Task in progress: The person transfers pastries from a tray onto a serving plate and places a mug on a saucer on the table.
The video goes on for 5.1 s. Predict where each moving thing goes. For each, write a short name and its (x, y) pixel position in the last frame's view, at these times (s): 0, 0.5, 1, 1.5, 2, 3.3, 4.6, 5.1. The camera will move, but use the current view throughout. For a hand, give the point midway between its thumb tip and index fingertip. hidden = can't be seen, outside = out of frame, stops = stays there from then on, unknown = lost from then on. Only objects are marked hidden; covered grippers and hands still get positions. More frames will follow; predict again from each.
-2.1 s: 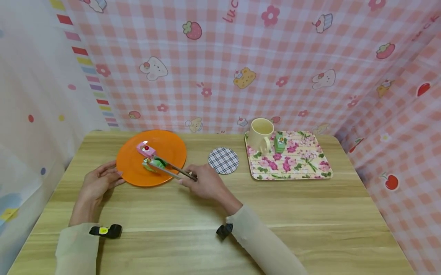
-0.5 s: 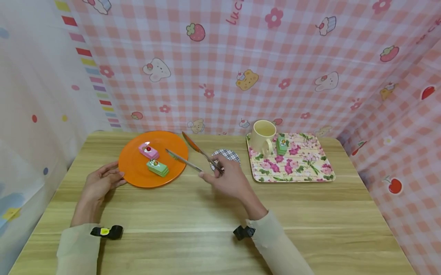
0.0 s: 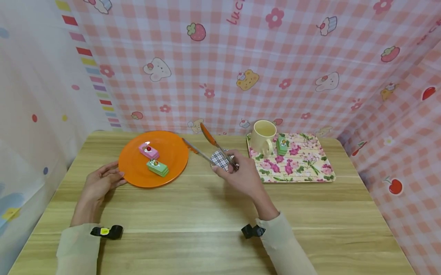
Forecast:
metal serving tongs: (220, 160) (238, 155) (253, 151) (269, 149) (286, 149) (295, 157) (292, 162) (295, 159)
right hand: (217, 161) (232, 156) (245, 151) (262, 147) (277, 146) (289, 155) (286, 161) (287, 160)

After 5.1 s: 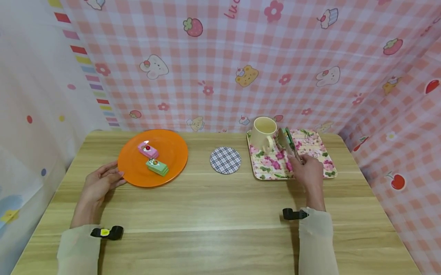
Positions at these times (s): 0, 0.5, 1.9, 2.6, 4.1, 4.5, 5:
metal serving tongs: (296, 156) (297, 152) (298, 146) (289, 146) (254, 152) (241, 156) (220, 160)
green cake slice: (287, 138) (290, 133) (288, 122) (277, 121) (237, 129) (224, 134) (203, 141)
right hand: (288, 157) (289, 155) (288, 148) (279, 148) (248, 156) (237, 161) (220, 167)

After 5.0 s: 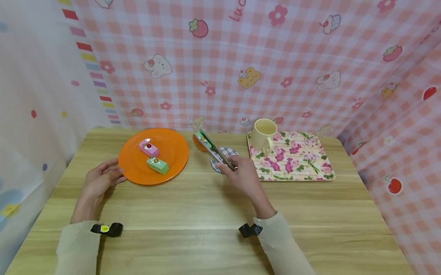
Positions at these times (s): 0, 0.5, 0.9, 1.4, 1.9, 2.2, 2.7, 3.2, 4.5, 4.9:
metal serving tongs: (221, 160) (207, 162) (201, 161) (191, 160) (186, 158) (185, 158) (185, 159) (193, 155) (218, 149) (231, 146)
green cake slice: (205, 141) (189, 145) (183, 146) (174, 147) (170, 147) stops
right hand: (221, 167) (206, 167) (200, 166) (190, 165) (186, 164) (185, 164) (185, 165) (193, 161) (214, 154) (223, 151)

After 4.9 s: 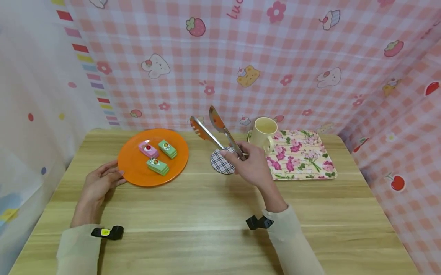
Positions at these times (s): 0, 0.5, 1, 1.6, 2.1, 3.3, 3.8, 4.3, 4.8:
metal serving tongs: (231, 146) (248, 144) (262, 143) (275, 142) (297, 145) (315, 177) (317, 184) (317, 186) (318, 190)
right hand: (223, 151) (238, 148) (252, 143) (268, 144) (289, 148) (308, 178) (309, 185) (309, 186) (312, 188)

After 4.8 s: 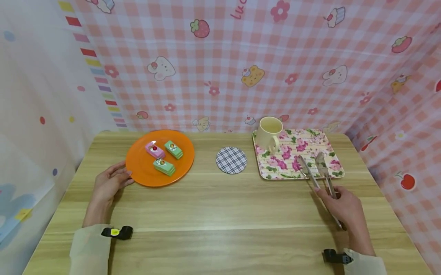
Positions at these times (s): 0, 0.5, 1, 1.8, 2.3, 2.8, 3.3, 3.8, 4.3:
left hand: (132, 166) (131, 165) (122, 160) (154, 150) (179, 157) (201, 162) (213, 159) (219, 157) (224, 158)
right hand: (318, 187) (320, 180) (313, 168) (292, 150) (280, 143) (271, 139) stops

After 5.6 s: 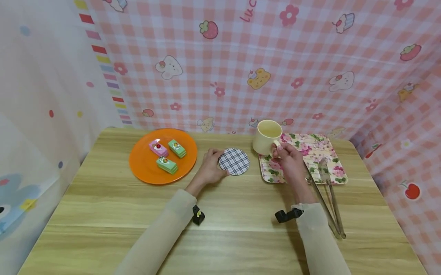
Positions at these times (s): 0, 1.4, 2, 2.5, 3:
pale yellow mug: (267, 137) (237, 149) stops
left hand: (226, 160) (226, 160) (226, 161) (224, 160) (207, 154)
right hand: (272, 146) (245, 158) (243, 160) (245, 160) (271, 157)

